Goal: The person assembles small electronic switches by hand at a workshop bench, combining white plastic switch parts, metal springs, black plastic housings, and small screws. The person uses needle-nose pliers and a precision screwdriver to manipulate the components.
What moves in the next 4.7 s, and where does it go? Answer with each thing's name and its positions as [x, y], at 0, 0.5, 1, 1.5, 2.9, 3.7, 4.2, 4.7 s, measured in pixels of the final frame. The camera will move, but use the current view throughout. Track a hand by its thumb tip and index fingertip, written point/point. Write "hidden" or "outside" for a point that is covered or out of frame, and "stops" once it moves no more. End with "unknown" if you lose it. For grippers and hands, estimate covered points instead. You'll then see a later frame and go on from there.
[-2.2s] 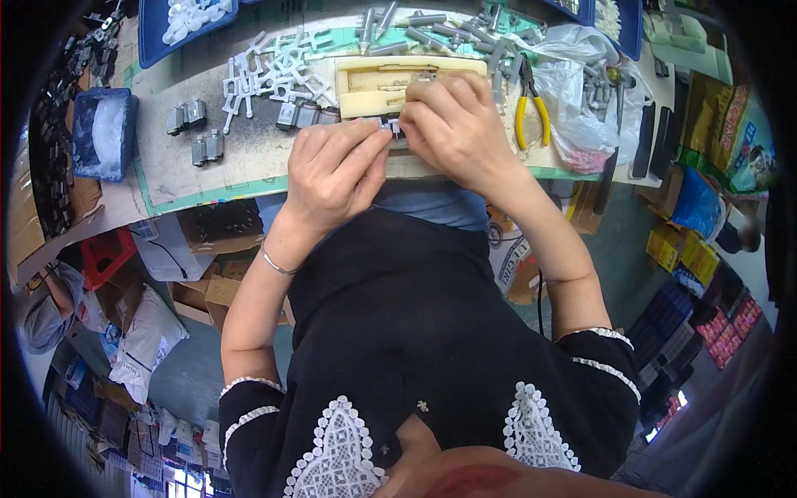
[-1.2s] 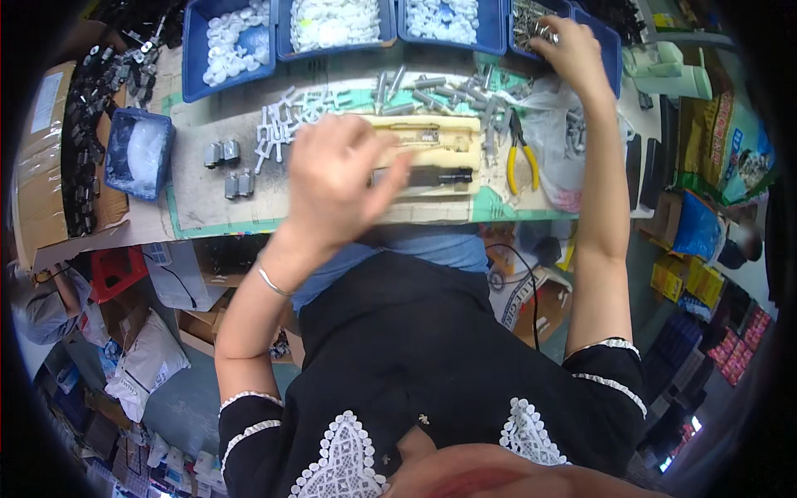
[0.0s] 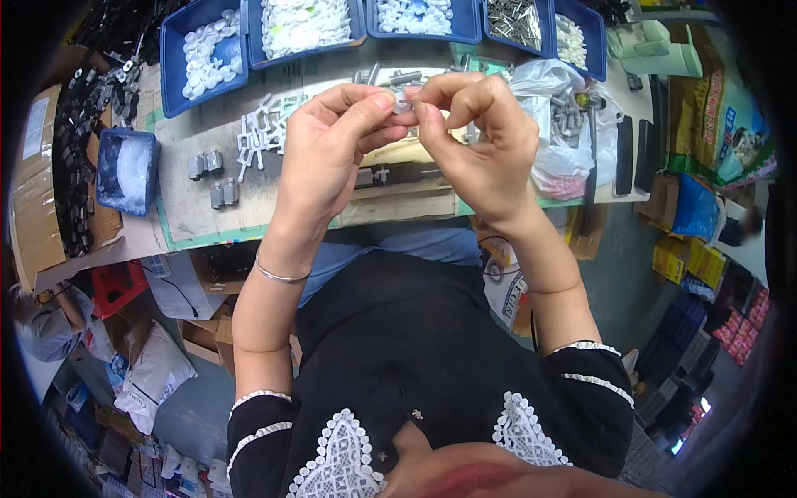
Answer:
white plastic gear: [401, 101] [410, 199] [399, 176] stops
white plastic gear: hidden hidden hidden hidden [353, 127] [393, 185] [418, 171] [403, 172]
thin metal pin: [412, 101] [417, 194] hidden hidden hidden hidden hidden hidden
thin metal pin: hidden hidden hidden hidden [398, 129] [402, 186] hidden hidden
left hand: [378, 96]/[389, 98] [405, 208]/[404, 198] [396, 214]/[394, 199] [390, 215]/[389, 189] [346, 141]/[345, 110] [388, 199]/[377, 144] [388, 198]/[387, 167] [392, 210]/[393, 189]
right hand: [419, 113]/[445, 112] [427, 198]/[426, 187] [408, 187]/[408, 178] [413, 184]/[409, 172] [419, 134]/[436, 125] [409, 196]/[409, 183] [432, 179]/[437, 173] [422, 182]/[422, 173]

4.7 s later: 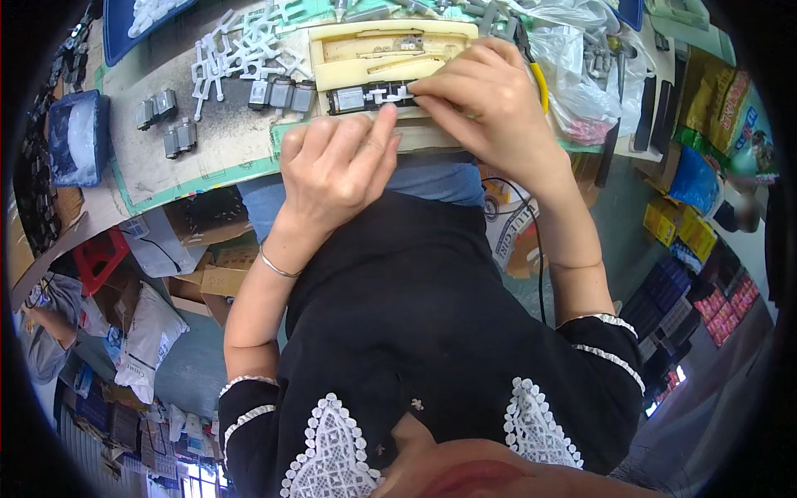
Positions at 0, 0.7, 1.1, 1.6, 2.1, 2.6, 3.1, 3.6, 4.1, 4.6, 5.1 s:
white plastic forked plunger: hidden hidden hidden [209, 48] [246, 70] [185, 111] [76, 145] [70, 148] [230, 74] [337, 73] [337, 89]
grey plastic cylinder: hidden hidden hidden hidden hidden hidden hidden hidden [391, 51] [395, 63] [383, 77]
left hand: [387, 140]/[389, 113] [303, 82]/[304, 42] [258, 33]/[246, 23] [215, 55]/[208, 46] [245, 89]/[244, 68] [189, 122]/[183, 109] [76, 147]/[76, 142] [71, 147]/[67, 145] [204, 81]/[221, 55] [299, 76]/[309, 59] [323, 97]/[322, 68]
right hand: [427, 106]/[427, 95] [525, 46]/[526, 29] [565, 49]/[568, 38] [547, 26]/[546, 11] [497, 59]/[502, 52] [498, 32]/[512, 18] [545, 18]/[539, 10] [566, 24]/[556, 10] [414, 89]/[400, 29] [415, 98]/[416, 52] [406, 115]/[397, 60]

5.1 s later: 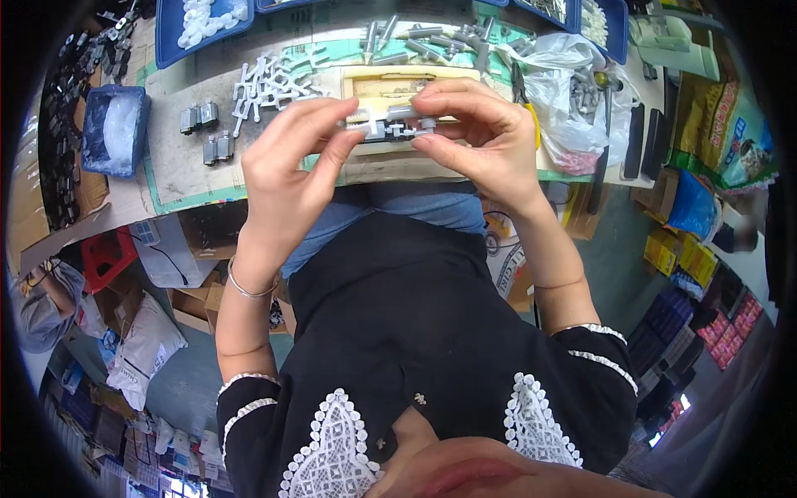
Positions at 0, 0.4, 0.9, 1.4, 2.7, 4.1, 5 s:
small mallet with yellow tip: [606, 127] [606, 127] [606, 127] [606, 127] [606, 127] [537, 144] [518, 144]
black plastic housing: [401, 131] [401, 131] [409, 132] [414, 130] [411, 147] [424, 130] [425, 129]
white plastic forked plunger: [366, 121] [402, 127] [414, 129] [407, 127] hidden hidden hidden
grey plastic cylinder: [405, 113] [445, 130] [446, 131] [445, 126] hidden hidden hidden
black plastic housing cover: hidden hidden hidden hidden [410, 136] [432, 124] [432, 124]
left hand: [353, 126]/[353, 102] [386, 139]/[384, 112] [397, 156]/[405, 134] [371, 140]/[378, 106] [368, 142]/[365, 102] [408, 135]/[407, 123] [412, 145]/[412, 124]
right hand: [419, 145]/[413, 100] [457, 159]/[461, 131] [459, 154]/[456, 132] [498, 129]/[507, 102] [450, 138]/[434, 111] [510, 140]/[513, 107] [508, 129]/[508, 128]

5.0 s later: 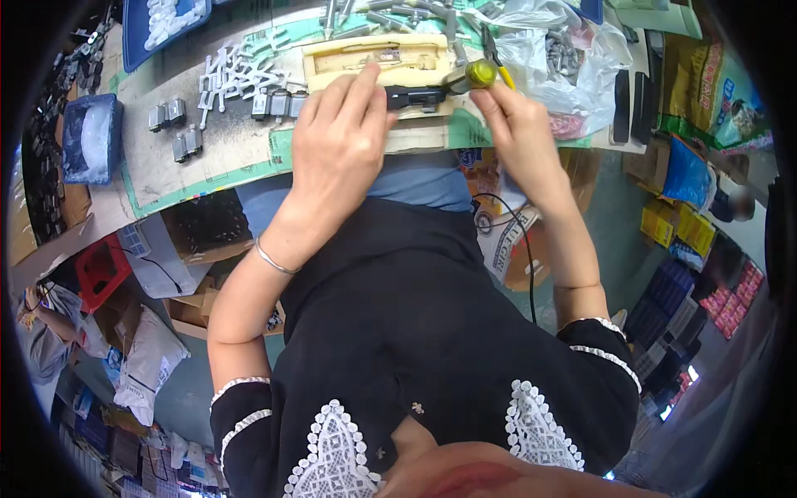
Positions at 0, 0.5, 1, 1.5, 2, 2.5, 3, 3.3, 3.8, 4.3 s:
yellow-handled pliers: [497, 65] [497, 65] [497, 65] [497, 65] [491, 70] [502, 103] [429, 116] [435, 123] [492, 66] [482, 62]
small mallet with yellow tip: [493, 106] [421, 112] [376, 106] [609, 81] [587, 90] stops
black plastic housing: [392, 101] [370, 103] [376, 103] [382, 104] [377, 71] [360, 96] [355, 85] [350, 117] [323, 128] [302, 158]
black plastic housing cover: [398, 95] [363, 98] [373, 97] [385, 97] [385, 64] [371, 85] [363, 77] [360, 107] [323, 115] [306, 157]
left hand: [380, 119]/[377, 97] [381, 165]/[376, 171] [381, 172]/[387, 160] [382, 143]/[398, 117] [393, 88]/[378, 55] [368, 98]/[373, 70] [361, 90]/[359, 53] [382, 111]/[379, 80] [267, 49]/[308, 52] [223, 109]/[248, 85]
right hand: [480, 91]/[481, 91] [392, 107]/[381, 72] [329, 116]/[327, 90] [606, 49]/[610, 58] [478, 99]/[495, 103] [487, 160]/[494, 163] [427, 173]/[457, 171] [425, 155]/[445, 148] [489, 85]/[509, 75] [351, 211]/[335, 165]

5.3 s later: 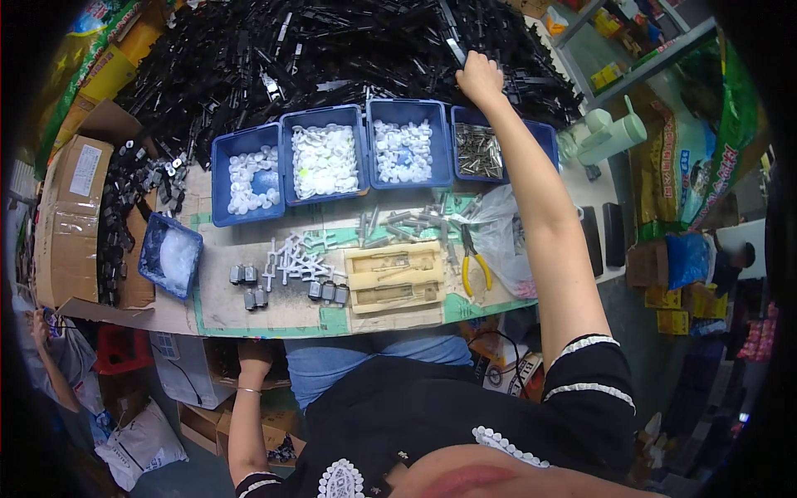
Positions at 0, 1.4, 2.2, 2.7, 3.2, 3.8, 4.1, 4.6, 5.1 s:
black plastic housing: [456, 47] [409, 285] [390, 290] [370, 293] [402, 288] [394, 291] stops
small grey motor: hidden [339, 292] [300, 273] [368, 295] stops
white plastic gear: hidden hidden hidden hidden hidden hidden hidden [382, 200] [374, 235]
left hand: [268, 346]/[263, 342] [395, 319]/[395, 303] [317, 278]/[302, 260] [356, 315]/[337, 292] [371, 307]/[361, 302] [408, 146]/[400, 144] [410, 138]/[406, 131] [373, 193]/[382, 193] [362, 236]/[368, 232]
right hand: [459, 72]/[468, 61] [421, 301]/[418, 289] [399, 302]/[399, 287] [381, 301]/[378, 289] [440, 222]/[442, 212] [475, 143]/[480, 143] [475, 143]/[478, 143] [477, 138]/[476, 134] [493, 145]/[495, 148]

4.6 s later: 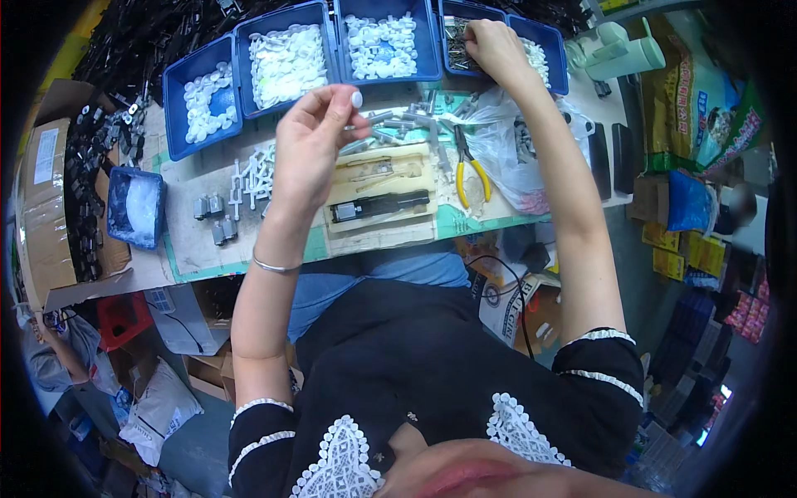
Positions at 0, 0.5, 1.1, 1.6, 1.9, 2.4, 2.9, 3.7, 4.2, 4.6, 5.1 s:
white plastic gear: [356, 100] [348, 140] [356, 185] [369, 227] [365, 208] [368, 214] [370, 210] [374, 203] [376, 180] [377, 203] [369, 209]
thin metal pin: hidden [499, 59] [360, 182] [374, 225] [370, 207] [372, 212] [374, 208] [379, 201] [381, 178] [381, 200] hidden
left hand: [344, 91]/[357, 92] [332, 142]/[341, 138] [337, 191]/[347, 171] [373, 257]/[372, 249] [359, 234]/[356, 217] [372, 230]/[364, 198] [361, 236]/[362, 218] [346, 223]/[350, 207] [350, 225]/[353, 209] [350, 227]/[348, 210] [358, 232]/[355, 211]
right hand: [472, 39]/[471, 36] [491, 44]/[493, 48] [375, 179]/[402, 168] [385, 231]/[388, 223] [380, 208]/[377, 199] [378, 215]/[379, 202] [382, 210]/[383, 199] [386, 205]/[388, 195] [385, 187]/[388, 178] [391, 199]/[392, 196] [386, 208]/[379, 202]

